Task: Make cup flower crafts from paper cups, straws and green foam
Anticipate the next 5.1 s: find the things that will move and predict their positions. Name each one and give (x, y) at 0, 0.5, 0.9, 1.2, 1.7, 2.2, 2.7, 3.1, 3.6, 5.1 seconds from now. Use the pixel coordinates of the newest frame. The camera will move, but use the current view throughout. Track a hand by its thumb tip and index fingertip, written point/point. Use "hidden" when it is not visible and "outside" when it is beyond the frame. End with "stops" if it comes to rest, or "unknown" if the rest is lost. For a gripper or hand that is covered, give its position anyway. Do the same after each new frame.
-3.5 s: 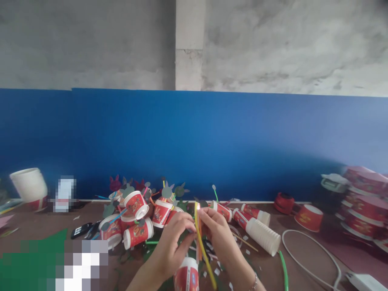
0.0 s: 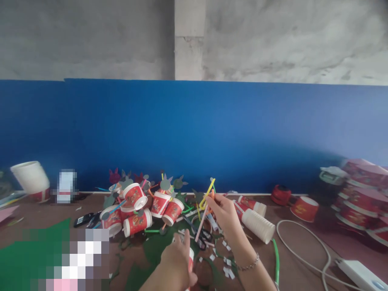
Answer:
red paper cup: (189, 265) (189, 235) (183, 232) (179, 233) (178, 232) (178, 232) (177, 232) (176, 233) (176, 232) (185, 237)
yellow and orange straw bundle: (206, 206) (212, 204) (191, 211) (185, 216) (181, 220) (181, 220) (181, 225) (179, 226) (180, 231) (192, 234)
left hand: (190, 282)/(187, 233) (189, 243)/(184, 219) (185, 239)/(176, 218) (187, 241)/(172, 218) (188, 240)/(172, 217) (188, 239)/(172, 217) (189, 241)/(170, 216) (187, 240)/(169, 218) (185, 238)/(168, 219) (193, 248)/(191, 227)
right hand: (206, 196)/(206, 204) (217, 204)/(216, 214) (193, 213)/(190, 220) (186, 219)/(179, 222) (183, 223)/(174, 222) (183, 223)/(175, 224) (184, 226)/(174, 223) (182, 227)/(172, 225) (185, 232)/(174, 227) (193, 230)/(193, 235)

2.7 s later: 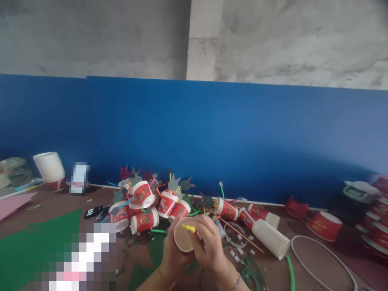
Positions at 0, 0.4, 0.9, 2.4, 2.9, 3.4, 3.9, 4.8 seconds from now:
red paper cup: (185, 235) (184, 236) (183, 235) (193, 241) stops
yellow and orange straw bundle: (190, 229) (188, 230) (189, 235) (200, 238) (200, 239) hidden hidden hidden
left hand: (196, 246)/(177, 218) (194, 244)/(176, 219) (192, 242)/(176, 220) (200, 253)/(199, 232) (201, 255)/(198, 228) (202, 256)/(198, 227) (204, 256)/(198, 228) (202, 258)/(200, 231)
right hand: (193, 230)/(183, 226) (191, 231)/(181, 227) (194, 236)/(183, 230) (201, 234)/(201, 240) (203, 239)/(198, 245) (200, 236)/(197, 244) (199, 238)/(194, 248) (199, 242)/(194, 252)

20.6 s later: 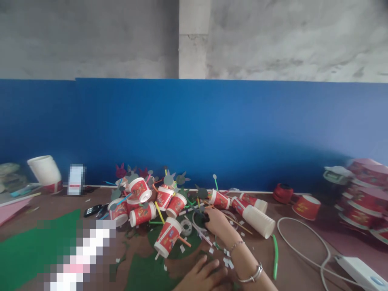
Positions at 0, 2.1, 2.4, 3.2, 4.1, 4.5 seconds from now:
clear tape roll: (186, 227) (186, 227) (186, 227) (186, 245) stops
dark green foam piece: (167, 255) (194, 250) (194, 252) (197, 258) stops
marker pen: hidden (190, 208) (190, 208) (190, 208) (184, 212) (186, 199)
left hand: (221, 290)/(229, 285) (203, 270)/(204, 256) unknown
right hand: (210, 222)/(204, 217) (198, 217)/(194, 217) (186, 231)/(183, 220) (202, 219)/(196, 216) (190, 212)/(187, 214) (188, 202)/(185, 202)

